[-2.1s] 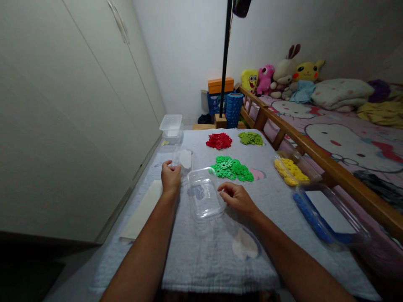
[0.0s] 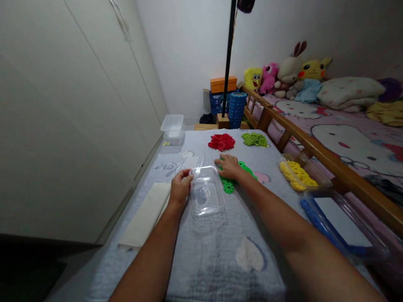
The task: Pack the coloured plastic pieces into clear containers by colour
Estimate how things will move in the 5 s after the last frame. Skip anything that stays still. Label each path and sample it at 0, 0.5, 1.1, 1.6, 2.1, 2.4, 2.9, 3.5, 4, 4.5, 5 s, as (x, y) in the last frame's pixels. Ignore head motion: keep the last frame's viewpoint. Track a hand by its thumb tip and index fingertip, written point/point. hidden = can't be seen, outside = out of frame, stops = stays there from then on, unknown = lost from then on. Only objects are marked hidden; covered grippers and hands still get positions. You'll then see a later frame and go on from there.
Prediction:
clear plastic container: (206, 193) (208, 191) (207, 187) stops
pile of bright green plastic pieces: (234, 174) (236, 181) stops
green snowflake disc: hidden hidden hidden hidden hidden hidden hidden hidden (227, 179) (212, 196) (212, 196)
right hand: (217, 170)/(215, 162) (225, 177)/(222, 175) (242, 170)/(237, 165) (249, 185)/(247, 178) (250, 182)/(251, 177) (252, 177)/(251, 177) (240, 183)/(240, 181) (243, 183)/(240, 182) (232, 178)/(229, 177) (231, 177)/(226, 176) (229, 199)/(227, 192)

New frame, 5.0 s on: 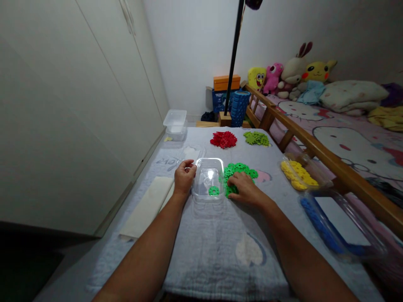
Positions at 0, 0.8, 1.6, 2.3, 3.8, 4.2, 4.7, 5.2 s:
green snowflake disc: hidden (219, 178) (209, 189) (209, 189) hidden hidden hidden hidden
green snowflake disc: hidden hidden hidden hidden hidden (231, 169) (210, 185) hidden
right hand: (230, 195)/(228, 189) (225, 177)/(226, 178) (224, 183)/(220, 177) (232, 179)/(232, 173) (229, 177)/(227, 176) (236, 168)/(231, 169) (216, 183)/(212, 185) (235, 174)/(232, 172)

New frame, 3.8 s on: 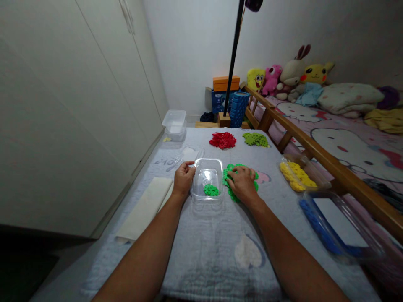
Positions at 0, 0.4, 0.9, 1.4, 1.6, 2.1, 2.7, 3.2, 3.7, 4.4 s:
green snowflake disc: hidden (230, 170) (209, 186) hidden hidden hidden hidden hidden hidden hidden
right hand: (227, 178)/(226, 177) (235, 169)/(230, 169) (215, 184)/(211, 186) (234, 175)/(231, 172) (227, 181)/(227, 176) (233, 174)/(231, 176) (217, 183)/(211, 183) (233, 179)/(233, 176) (234, 176)/(235, 177) (225, 179)/(219, 175)

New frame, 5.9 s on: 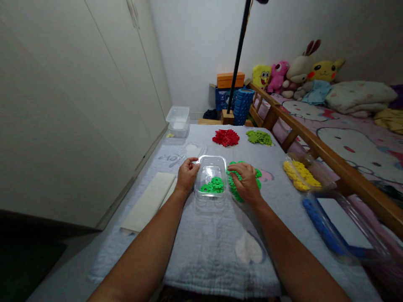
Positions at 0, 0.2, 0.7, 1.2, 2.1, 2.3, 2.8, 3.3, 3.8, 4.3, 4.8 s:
green snowflake disc: hidden hidden hidden hidden hidden (248, 170) (215, 178) (216, 173) (216, 173) hidden hidden
green snowflake disc: hidden hidden hidden hidden hidden hidden hidden hidden (239, 169) (211, 175) (207, 176)
right hand: (232, 173)/(226, 170) (250, 167)/(245, 165) (248, 175)/(246, 171) (242, 173)/(248, 175) (244, 170)/(248, 172) (249, 169)/(251, 169) (219, 174)/(218, 175) (243, 163)/(238, 159) (243, 169)/(241, 168) (217, 173)/(214, 171) (241, 173)/(238, 170)

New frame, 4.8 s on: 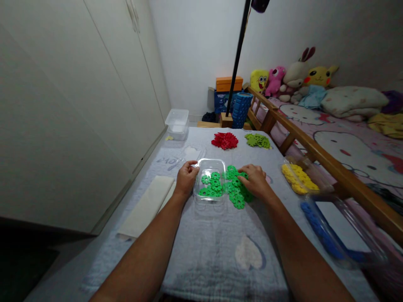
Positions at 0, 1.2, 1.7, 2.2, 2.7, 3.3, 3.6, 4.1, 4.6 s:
green snowflake disc: hidden hidden hidden hidden hidden hidden (233, 177) (218, 171) (214, 173)
right hand: (240, 176)/(237, 173) (223, 172)/(218, 168) (228, 190)/(226, 184) (240, 171)/(240, 171) (233, 173)/(229, 169) (230, 185)/(229, 181) (235, 176)/(236, 178) (222, 168)/(221, 170) (238, 164)/(234, 160)

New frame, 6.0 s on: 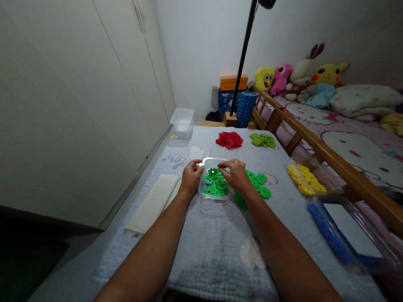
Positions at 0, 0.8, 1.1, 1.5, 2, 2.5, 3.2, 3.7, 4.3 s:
green snowflake disc: hidden hidden hidden hidden hidden (234, 176) (235, 165) (216, 180) hidden
right hand: (220, 169)/(216, 167) (233, 176)/(232, 173) (236, 172)/(237, 172) (236, 163)/(237, 164) (229, 169)/(225, 165) (234, 178)/(234, 175) (238, 162)/(238, 162) (221, 178)/(218, 178) (216, 185)/(212, 184)

